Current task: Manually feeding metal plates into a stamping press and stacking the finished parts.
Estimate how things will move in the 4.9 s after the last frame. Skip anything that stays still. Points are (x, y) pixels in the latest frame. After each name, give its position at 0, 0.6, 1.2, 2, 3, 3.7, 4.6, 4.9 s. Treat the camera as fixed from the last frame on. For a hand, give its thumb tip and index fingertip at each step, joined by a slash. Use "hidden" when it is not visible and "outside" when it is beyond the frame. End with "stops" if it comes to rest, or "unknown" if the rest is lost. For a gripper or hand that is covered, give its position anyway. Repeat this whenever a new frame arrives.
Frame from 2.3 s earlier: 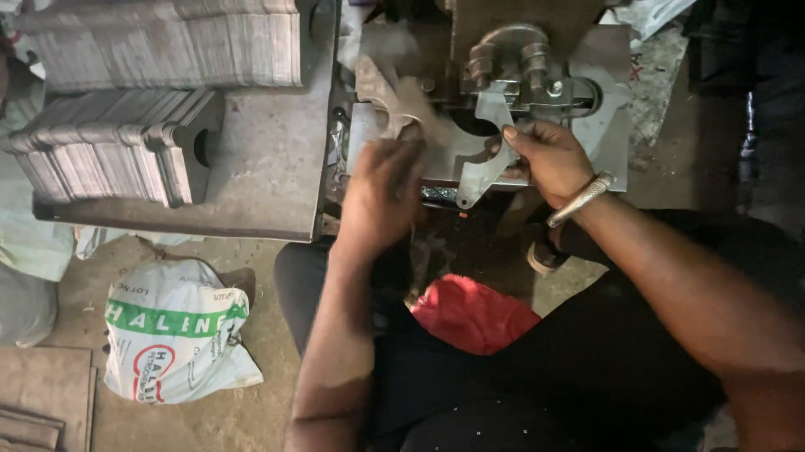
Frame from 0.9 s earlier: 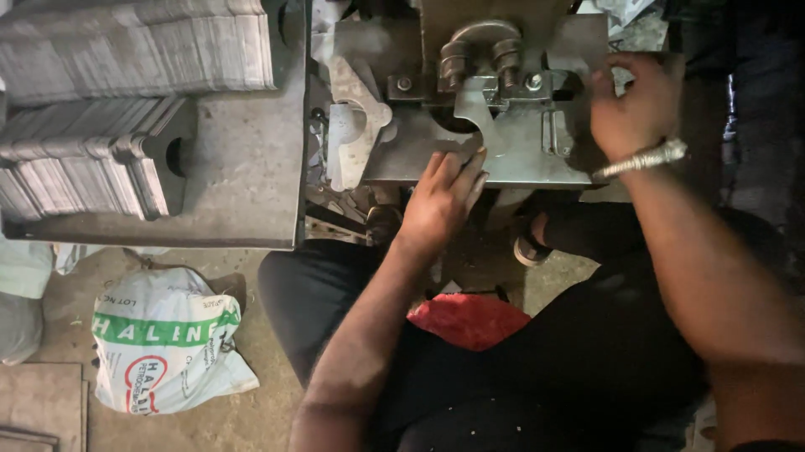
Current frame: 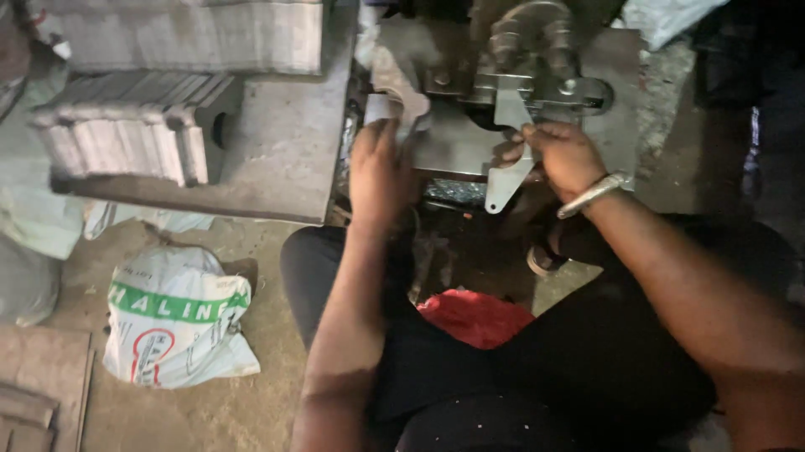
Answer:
notched flat metal plate: (518, 146) (522, 146) (637, 128) (629, 104) (629, 104) (629, 104) hidden hidden
notched flat metal plate: (407, 105) (418, 104) (528, 127) (532, 134) (514, 183) (516, 148) (625, 109) (618, 110)
notched flat metal plate: hidden hidden (416, 104) (416, 104) (416, 104) (425, 108) (525, 138) (524, 135)
left hand: (406, 148)/(395, 119) (412, 144)/(412, 118) (513, 176)/(518, 143) (512, 179)/(520, 148) (434, 158)/(421, 114) (419, 152)/(422, 118) (512, 181)/(521, 144) (512, 184)/(521, 146)
right hand: (526, 131)/(513, 142) (530, 126)/(518, 138) (646, 118)/(652, 112) (575, 144)/(630, 97) (519, 169)/(508, 177) (520, 125)/(509, 136) (634, 85)/(640, 84) (636, 84)/(643, 77)

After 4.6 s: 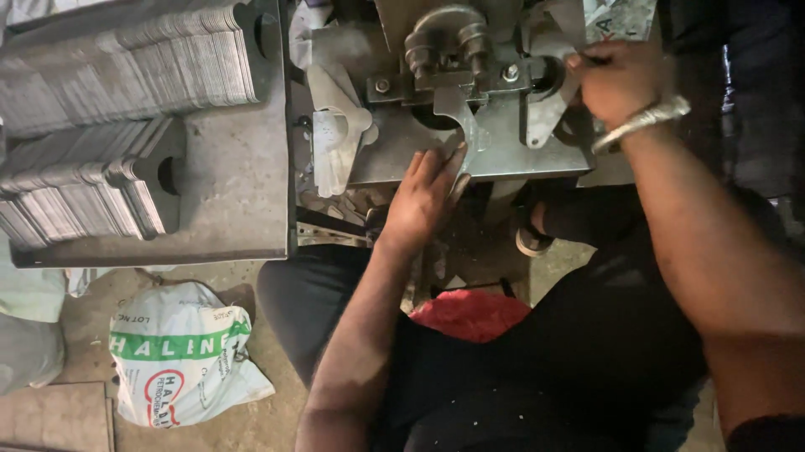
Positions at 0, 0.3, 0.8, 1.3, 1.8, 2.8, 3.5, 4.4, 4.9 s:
notched flat metal plate: (469, 134) (467, 132) (453, 180) (459, 145) (462, 144) (542, 143) (561, 88) (552, 100) (552, 100)
notched flat metal plate: (352, 123) (352, 123) (352, 123) (352, 123) (339, 122) (354, 130) (452, 153) (459, 136) (459, 136)
left hand: (462, 181)/(463, 143) (463, 184)/(462, 145) (449, 201)/(434, 163) (351, 163)/(335, 139) (343, 162)/(337, 134) (350, 162)/(346, 136) (440, 196)/(447, 169) (460, 188)/(465, 158) (465, 190)/(465, 166)
right hand: (569, 60)/(577, 58) (574, 57)/(580, 49) (467, 186)/(450, 164) (459, 119)/(451, 134) (464, 125)/(456, 135) (545, 129)/(542, 119) (589, 63)/(596, 68) (483, 141)/(478, 136) (480, 176)/(457, 143)

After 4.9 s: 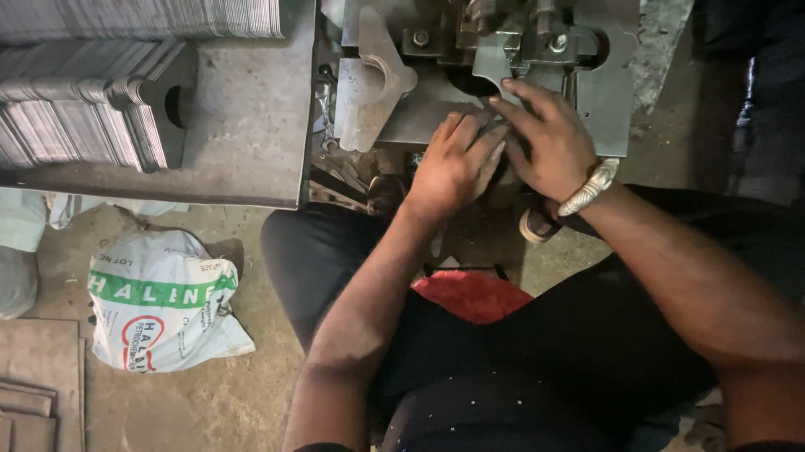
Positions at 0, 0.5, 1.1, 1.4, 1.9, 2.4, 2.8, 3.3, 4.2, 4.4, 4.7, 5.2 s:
notched flat metal plate: (507, 90) (505, 118) (494, 116) (493, 139) (613, 57) (613, 58) (613, 58) (613, 58) (613, 58) hidden hidden hidden
notched flat metal plate: (394, 80) (394, 80) (391, 78) (488, 98) (501, 95) (506, 94) (486, 140) (492, 111) (575, 98) (620, 59) (611, 54) (611, 54)
notched flat metal plate: hidden hidden hidden (384, 80) (384, 80) (384, 80) (384, 80) (389, 82) (495, 96) (497, 92) (497, 99) (505, 94)
left hand: (498, 153)/(504, 126) (381, 121)/(373, 91) (393, 128)/(389, 92) (465, 159)/(473, 127) (489, 150)/(493, 114) (491, 148)/(497, 113) (469, 168)/(468, 132) (374, 126)/(366, 95) (479, 146)/(482, 117) (491, 146)/(492, 111) (487, 149)/(489, 115) (494, 151)/(496, 105)
right hand: (514, 142)/(497, 103) (513, 99)/(499, 114) (502, 94)/(489, 111) (516, 101)/(512, 104) (632, 33)/(638, 25) (577, 73)/(579, 49) (499, 153)/(484, 123) (500, 88)/(488, 102) (588, 98)/(587, 97) (641, 53)/(636, 51) (616, 41)/(623, 32) (509, 138)/(496, 100)

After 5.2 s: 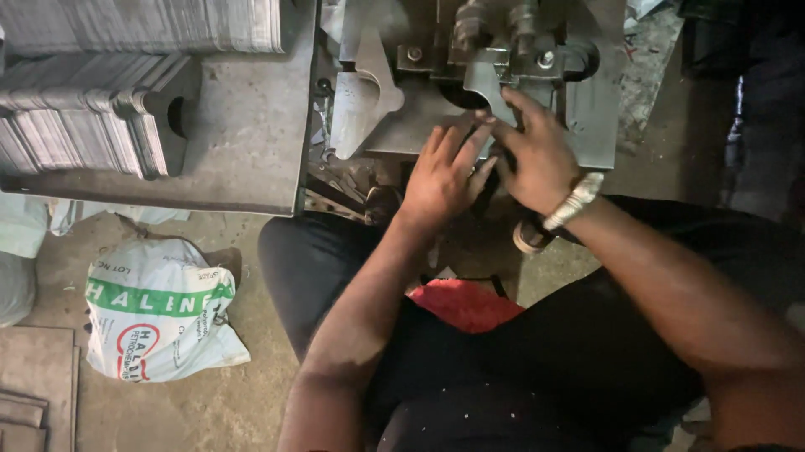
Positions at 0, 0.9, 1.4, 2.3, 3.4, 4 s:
notched flat metal plate: (498, 108) (480, 125) (484, 125) (603, 72) stops
notched flat metal plate: (384, 95) (380, 103) (466, 108) (493, 114) (484, 124) (489, 133)
notched flat metal plate: hidden hidden (380, 94) (380, 94) (381, 94) (481, 113)
left hand: (489, 163)/(490, 118) (366, 138)/(365, 110) (441, 162)/(450, 128) (484, 160)/(483, 126) (372, 134)/(367, 106) (451, 166)/(461, 138)
right hand: (504, 150)/(490, 113) (489, 103)/(477, 117) (496, 109)/(491, 115) (605, 54)/(615, 35) (488, 97)/(478, 111) (500, 110)/(495, 114)

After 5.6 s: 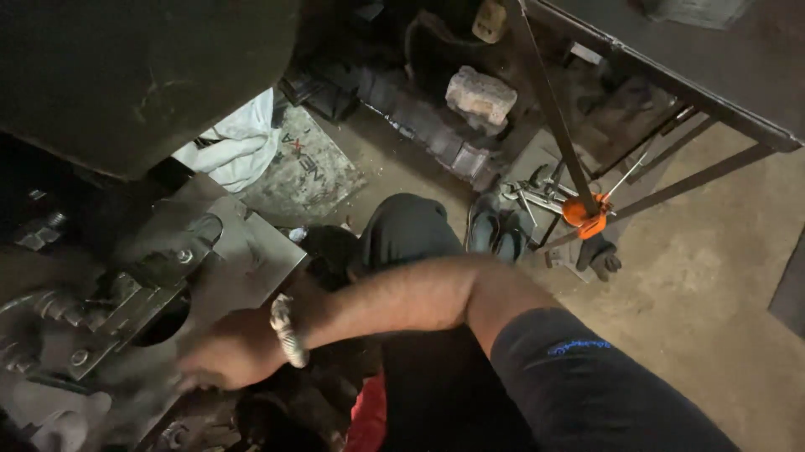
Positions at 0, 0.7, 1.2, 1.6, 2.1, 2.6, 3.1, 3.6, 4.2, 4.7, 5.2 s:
notched flat metal plate: hidden (169, 382) (211, 363) (245, 349) (231, 236) (214, 256) (214, 256) (214, 256) (214, 256) (214, 256) hidden
notched flat metal plate: hidden hidden hidden (158, 400) (166, 372) (174, 370) (157, 389) (201, 387) (195, 371) (225, 344) (223, 254)
notched flat metal plate: hidden hidden hidden (115, 436) (115, 436) (115, 436) (115, 436) (115, 436) outside (177, 379) (184, 361)
right hand: (199, 387)/(182, 384) (155, 356)/(171, 368) (197, 332)/(199, 346) (227, 333)/(227, 334) (213, 224)/(220, 212) (187, 247)/(179, 240) (211, 380)/(155, 388) (198, 380)/(208, 382) (185, 353)/(192, 364) (223, 332)/(224, 327) (199, 229)/(197, 226)

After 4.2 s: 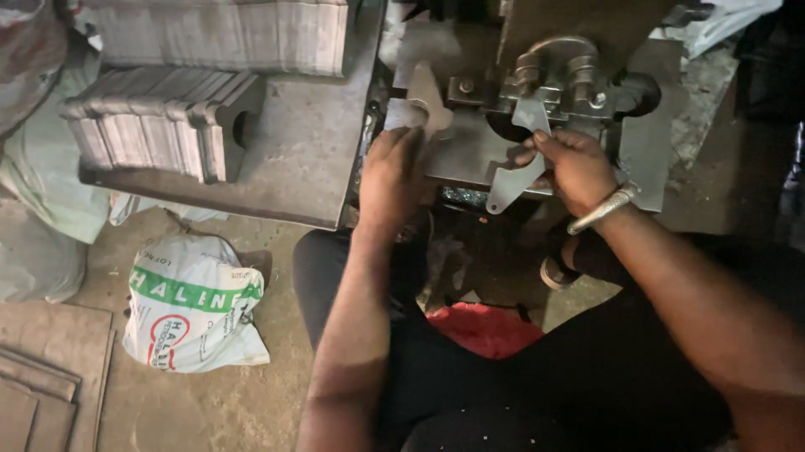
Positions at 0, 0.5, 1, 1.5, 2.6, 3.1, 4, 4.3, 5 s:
notched flat metal plate: (531, 153) (584, 168) (658, 111) (670, 103) (670, 103) (670, 103) hidden hidden hidden
notched flat metal plate: (433, 113) (536, 145) (540, 139) (541, 133) (533, 150) (555, 170) (671, 104) stops
notched flat metal plate: hidden (436, 119) (436, 119) (436, 119) (436, 118) (457, 115) (546, 141) (543, 138) (533, 149)
left hand: (418, 158)/(421, 129) (516, 190)/(524, 161) (529, 183)/(531, 156) (528, 185)/(533, 155) (419, 152)/(419, 132) (443, 158)/(449, 131) (531, 182)/(538, 152) (530, 186)/(538, 160) (417, 157)/(415, 129)
right hand: (540, 134)/(528, 146) (591, 159)/(589, 156) (680, 73)/(680, 68) (550, 181)/(538, 141) (541, 128)/(526, 140) (561, 161)/(552, 159) (678, 80)/(690, 70) (566, 183)/(549, 145) (539, 129)/(528, 140)

